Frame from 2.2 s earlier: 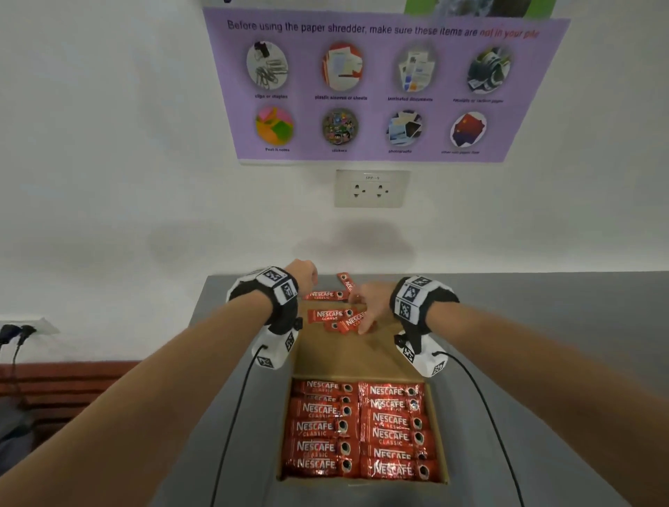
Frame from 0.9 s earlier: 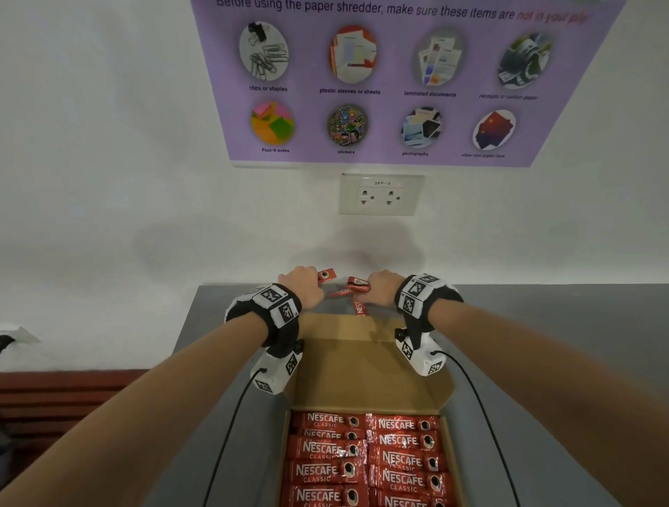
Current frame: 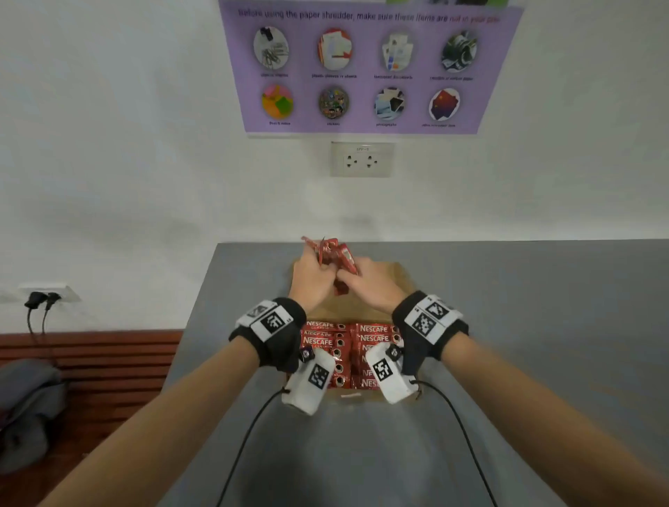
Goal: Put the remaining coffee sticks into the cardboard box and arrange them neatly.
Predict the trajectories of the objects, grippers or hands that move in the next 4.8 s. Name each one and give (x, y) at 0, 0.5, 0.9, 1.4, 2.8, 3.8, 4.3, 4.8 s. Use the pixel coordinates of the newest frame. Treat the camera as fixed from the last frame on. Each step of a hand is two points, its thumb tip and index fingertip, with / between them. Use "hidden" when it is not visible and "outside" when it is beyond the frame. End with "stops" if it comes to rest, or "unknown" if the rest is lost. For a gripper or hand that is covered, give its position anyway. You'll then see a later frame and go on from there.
red Nescafe coffee stick: (320, 252) (313, 298) (313, 307) (338, 307) (341, 285) (335, 304) (338, 316) (337, 311)
red Nescafe coffee stick: (346, 258) (360, 315) (392, 299) (407, 305) (380, 300) (397, 296) (391, 293) (398, 291)
red Nescafe coffee stick: (339, 261) (354, 321) (384, 304) (395, 309) (370, 303) (371, 310) (372, 300) (374, 298)
left hand: (334, 257)/(332, 247) (345, 310)/(330, 323) (344, 315)/(344, 316) (358, 318)/(356, 313) (360, 289)/(360, 295) (369, 313)/(366, 303) (357, 324)/(362, 331) (350, 322)/(366, 317)
right hand: (337, 272)/(341, 283) (356, 323)/(352, 320) (366, 306)/(363, 314) (390, 322)/(392, 322) (365, 306)/(374, 312) (377, 298)/(376, 295) (376, 295)/(373, 312) (376, 297)/(375, 301)

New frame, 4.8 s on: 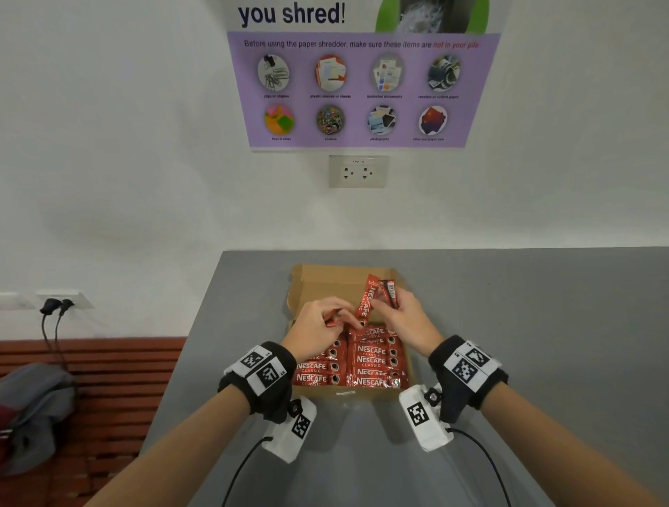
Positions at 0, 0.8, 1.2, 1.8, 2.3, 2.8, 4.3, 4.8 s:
red Nescafe coffee stick: (332, 311) (331, 306) (337, 311) (350, 323) (346, 330) (345, 333) (345, 311) (326, 322)
red Nescafe coffee stick: (390, 293) (405, 313) (413, 312) (416, 328) (412, 328) (412, 330) (400, 321) (364, 337)
red Nescafe coffee stick: (367, 299) (368, 326) (375, 323) (383, 342) (381, 340) (378, 339) (373, 340) hidden
left hand: (345, 322)/(359, 317) (348, 310)/(349, 306) (347, 320)/(349, 313) (362, 332)/(359, 314) (350, 331)/(353, 329) (356, 337)/(353, 330) (369, 311)/(367, 317) (350, 336)/(356, 336)
right hand: (369, 298)/(368, 301) (388, 318)/(385, 327) (395, 318)/(395, 320) (403, 335)/(404, 344) (400, 333)/(405, 344) (398, 331)/(406, 345) (395, 320)/(401, 306) (371, 337)/(368, 337)

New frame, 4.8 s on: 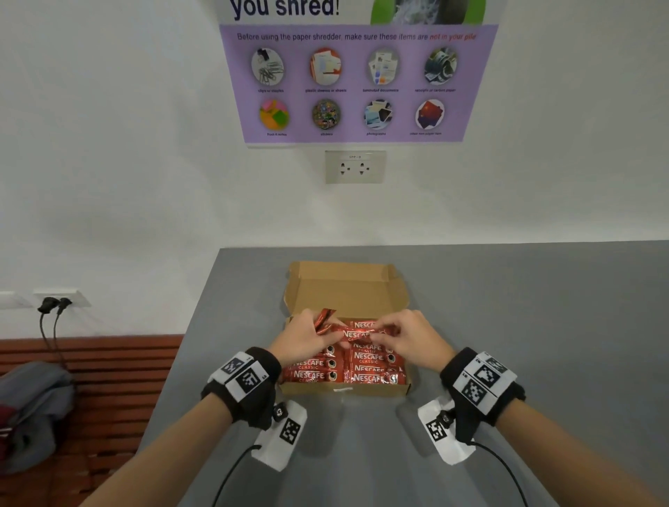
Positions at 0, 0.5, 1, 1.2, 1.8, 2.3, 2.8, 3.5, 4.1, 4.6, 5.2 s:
red Nescafe coffee stick: (323, 319) (326, 311) (354, 319) (350, 320) (354, 333) (355, 338) (358, 337) (360, 337) (358, 337) (359, 321) (341, 314)
red Nescafe coffee stick: (361, 333) (367, 331) (372, 335) (373, 336) (373, 341) (374, 338) (374, 338) (374, 338) (374, 338) hidden hidden
left hand: (347, 333)/(353, 332) (359, 330)/(352, 323) (379, 342)/(371, 330) (375, 335)/(375, 334) (372, 347)/(367, 333) (371, 349)/(365, 333) (375, 349)/(368, 334) (378, 349)/(368, 333) (375, 343)/(367, 335) (361, 329)/(366, 305) (335, 305)/(336, 309)
right hand: (368, 333)/(366, 333) (382, 326)/(378, 331) (378, 330)/(379, 335) (382, 331)/(379, 333) (378, 336)/(377, 335) (390, 319)/(389, 309) (381, 320)/(380, 308) (378, 327)/(382, 329) (381, 317)/(382, 319) (363, 321)/(362, 308) (387, 333)/(390, 332)

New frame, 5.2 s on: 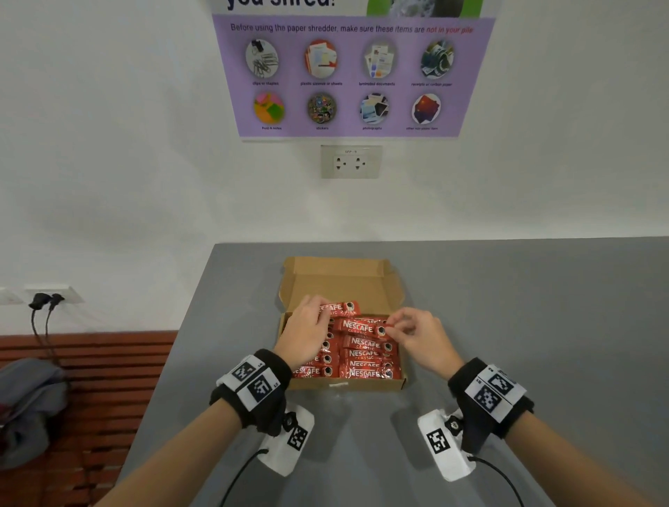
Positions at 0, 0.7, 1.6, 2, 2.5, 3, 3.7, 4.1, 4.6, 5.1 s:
red Nescafe coffee stick: (337, 309) (354, 337) (350, 348) (359, 323) (363, 354) (366, 365) stops
left hand: (330, 301)/(332, 304) (356, 337)/(361, 326) (356, 353)/(358, 340) (353, 319)/(361, 301) (350, 349)/(356, 343) (366, 368)/(362, 354) (309, 366)/(307, 346) (312, 362)/(312, 347) (332, 357)/(335, 349) (315, 333)/(319, 328)
right hand: (382, 328)/(385, 327) (387, 350)/(391, 352) (380, 340)/(383, 337) (365, 319)/(363, 314) (382, 353)/(380, 351) (384, 361)/(389, 359) (373, 372)/(372, 358) (377, 363)/(379, 362) (379, 360)/(380, 362) (382, 341)/(381, 335)

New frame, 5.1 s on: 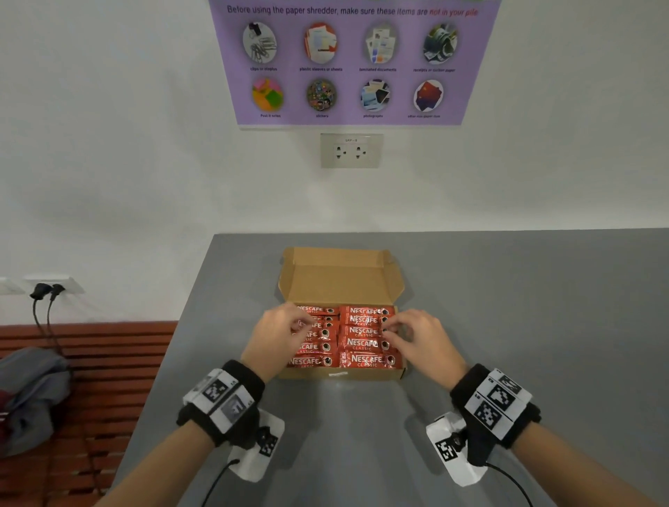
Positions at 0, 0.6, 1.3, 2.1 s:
open cardboard box: (342, 317) (342, 317) (342, 317) (332, 286)
left hand: (315, 323)/(318, 318) (305, 351)/(303, 337) (265, 322)/(274, 322) (270, 293)/(286, 299)
right hand: (382, 332)/(380, 326) (314, 333)/(314, 322) (397, 313)/(408, 294) (386, 298)/(373, 302)

